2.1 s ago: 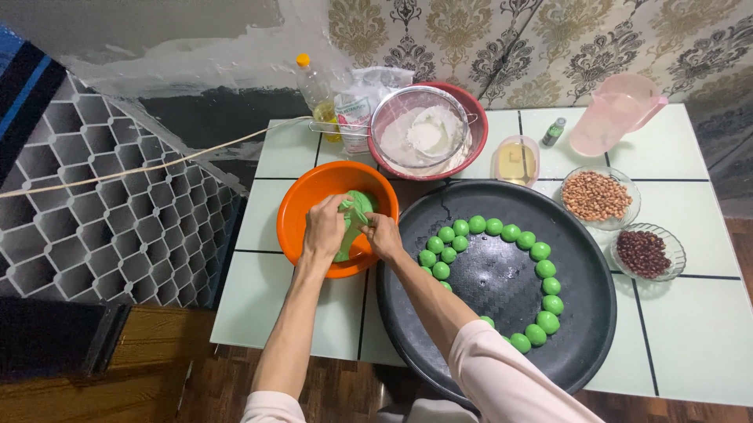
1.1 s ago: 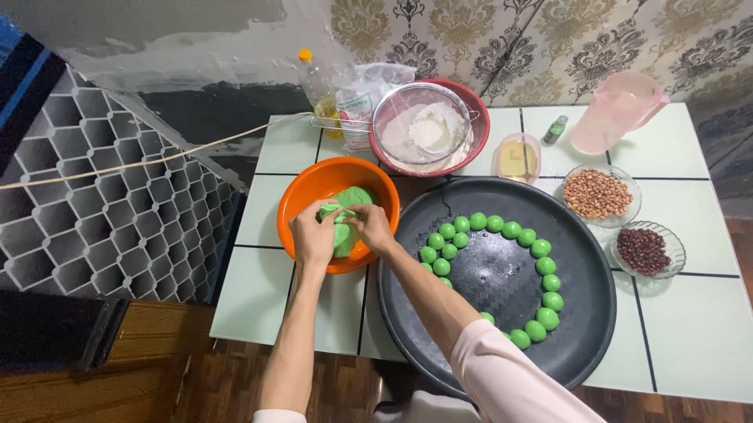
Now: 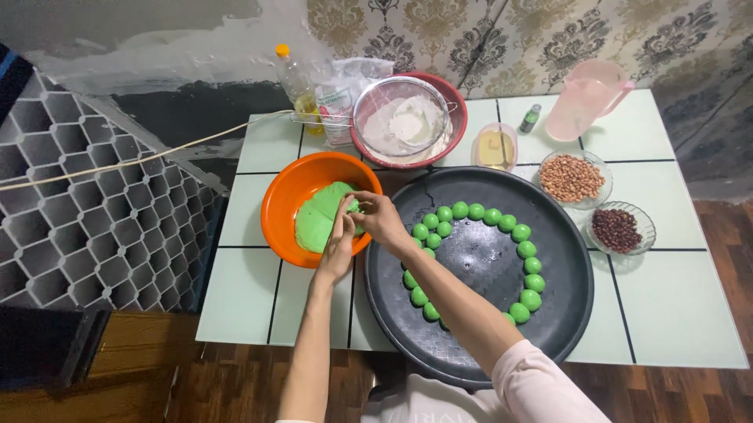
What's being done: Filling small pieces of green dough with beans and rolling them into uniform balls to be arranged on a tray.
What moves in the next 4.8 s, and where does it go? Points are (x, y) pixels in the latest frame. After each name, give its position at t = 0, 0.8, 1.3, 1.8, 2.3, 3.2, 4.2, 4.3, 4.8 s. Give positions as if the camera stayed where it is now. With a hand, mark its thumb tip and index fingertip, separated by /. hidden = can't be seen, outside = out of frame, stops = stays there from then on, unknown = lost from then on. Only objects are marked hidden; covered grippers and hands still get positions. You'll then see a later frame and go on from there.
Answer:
small piece of green dough: (354, 208) (425, 231) hidden hidden hidden hidden hidden (465, 320) (465, 315)
left hand: (347, 212)/(349, 193) (436, 259)/(422, 220) (381, 249)/(439, 219) (442, 248)/(444, 217) (430, 262)/(434, 228) (460, 293)/(466, 261) (451, 310)/(435, 246) (465, 320)/(461, 255) (457, 297)/(453, 249)
right hand: (346, 214)/(346, 195) (413, 235)/(421, 217) (421, 290)/(447, 230) (475, 306)/(472, 251) (466, 333)/(459, 269) (490, 308)/(489, 247) (503, 282)/(509, 235) (507, 288)/(515, 238) (509, 310)/(509, 249)

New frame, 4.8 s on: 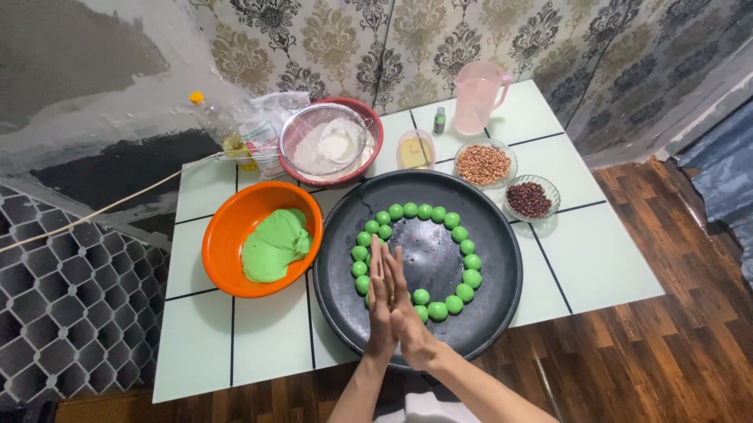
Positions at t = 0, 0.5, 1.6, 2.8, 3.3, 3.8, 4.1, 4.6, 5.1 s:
small piece of green dough: (384, 291) (383, 286) (427, 281) (374, 302) (375, 295) (376, 287) (395, 303) (384, 286) (436, 284)
left hand: (376, 277)/(373, 240) (360, 287)/(356, 230) (431, 352)/(422, 278) (344, 276)/(372, 310) (359, 272)/(370, 240) (353, 268)/(377, 302) (358, 261)/(380, 230) (340, 279)/(353, 227) (415, 313)/(430, 270)
right hand: (413, 274)/(410, 224) (396, 318)/(394, 266) (447, 248)/(432, 215) (408, 301)/(402, 271) (386, 349)/(380, 281) (451, 244)/(440, 221) (395, 264)/(397, 223) (394, 290)/(386, 233) (485, 225)/(490, 202)

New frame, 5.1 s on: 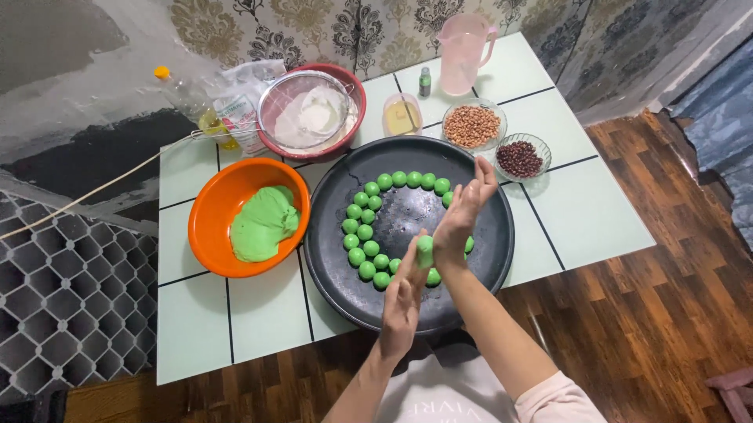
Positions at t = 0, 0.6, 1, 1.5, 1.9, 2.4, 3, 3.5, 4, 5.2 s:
small piece of green dough: (425, 250) (416, 255) (402, 271) (405, 254) (408, 241) (417, 237) (395, 277) (385, 268) (398, 256) (431, 243)
left hand: (404, 280)/(418, 237) (428, 337)/(411, 233) (446, 329)/(407, 243) (433, 312)/(397, 223) (383, 275)/(398, 236) (430, 300)/(394, 231) (373, 238)/(365, 213) (360, 241)/(347, 194) (387, 243)/(403, 239) (420, 270)/(408, 201)
right hand: (472, 186)/(477, 162) (450, 204)/(469, 170) (408, 215)/(411, 194) (417, 238)/(407, 225) (416, 234)/(408, 219) (408, 254)/(429, 209) (405, 288)/(404, 236) (412, 318)/(397, 242) (464, 208)/(462, 186) (450, 195)/(448, 143)

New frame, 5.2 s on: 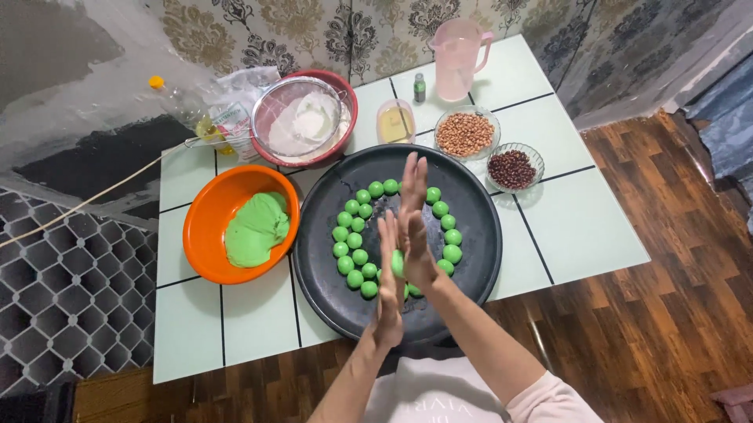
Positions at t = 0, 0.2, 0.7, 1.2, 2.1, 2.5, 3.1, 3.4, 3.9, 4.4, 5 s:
small piece of green dough: (398, 263) (379, 268) (394, 267) (387, 260) (401, 245) (369, 258) (367, 248) (366, 244) (375, 252) (355, 250) (356, 253)
left hand: (379, 294)/(379, 218) (331, 259)/(339, 185) (379, 250)/(373, 197) (378, 260)/(368, 201) (427, 334)/(395, 250) (361, 269)/(364, 203) (356, 245)/(376, 201) (363, 231)/(384, 232) (371, 228)/(395, 235) (340, 227)/(351, 221) (314, 232)/(354, 224)
right hand: (418, 216)/(422, 159) (387, 274)/(390, 207) (414, 267)/(415, 215) (413, 263)/(408, 212) (439, 194)/(403, 152) (401, 281)/(399, 224) (381, 297)/(373, 235) (386, 238)/(393, 202) (382, 253)/(395, 223) (375, 272)/(381, 230) (388, 268)/(391, 243)

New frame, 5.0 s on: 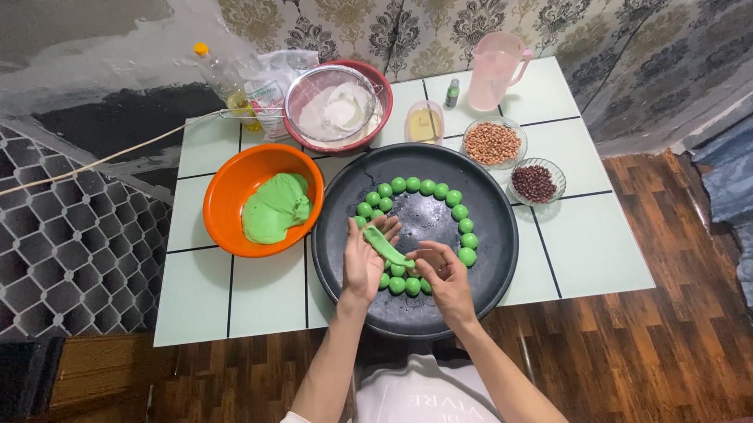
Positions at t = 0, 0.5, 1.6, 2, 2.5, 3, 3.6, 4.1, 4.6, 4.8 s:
small piece of green dough: (384, 246) (402, 253) (378, 270) (417, 273) (447, 252) (454, 258) (430, 249) (407, 241) (415, 257) (422, 255)
left hand: (347, 219)/(384, 217) (414, 249)/(420, 239) (364, 245)/(375, 262) (339, 257)/(389, 225) (372, 269)/(385, 229) (428, 308)/(431, 249) (427, 244)/(409, 194) (398, 214)/(393, 168) (394, 224)/(409, 190) (375, 234)/(412, 196)
right hand: (414, 265)/(419, 241) (425, 248)/(431, 222) (425, 265)/(419, 251) (412, 273)/(410, 252) (442, 248)/(446, 223) (440, 244)/(450, 218) (446, 215)/(446, 188) (450, 239)/(434, 191) (440, 207)/(454, 170) (439, 212)/(451, 173)

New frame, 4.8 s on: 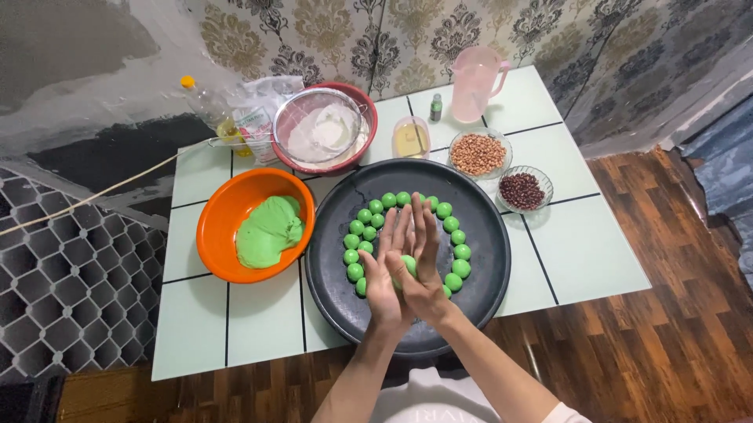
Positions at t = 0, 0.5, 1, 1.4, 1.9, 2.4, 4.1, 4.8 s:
small piece of green dough: (406, 267) (426, 268) (418, 272) (412, 275) (404, 279) (378, 259) hidden (379, 273)
left hand: (357, 249)/(393, 209) (444, 281)/(437, 238) (413, 259)/(410, 222) (371, 280)/(385, 219) (395, 288)/(416, 252) (365, 250)/(395, 258) (336, 284)/(356, 215) (365, 290)/(376, 214)
right hand: (420, 223)/(428, 184) (433, 235)/(436, 192) (417, 225)/(409, 192) (400, 238)/(405, 183) (425, 226)/(426, 181) (414, 220)/(409, 206) (372, 250)/(371, 198) (387, 252)/(383, 204)

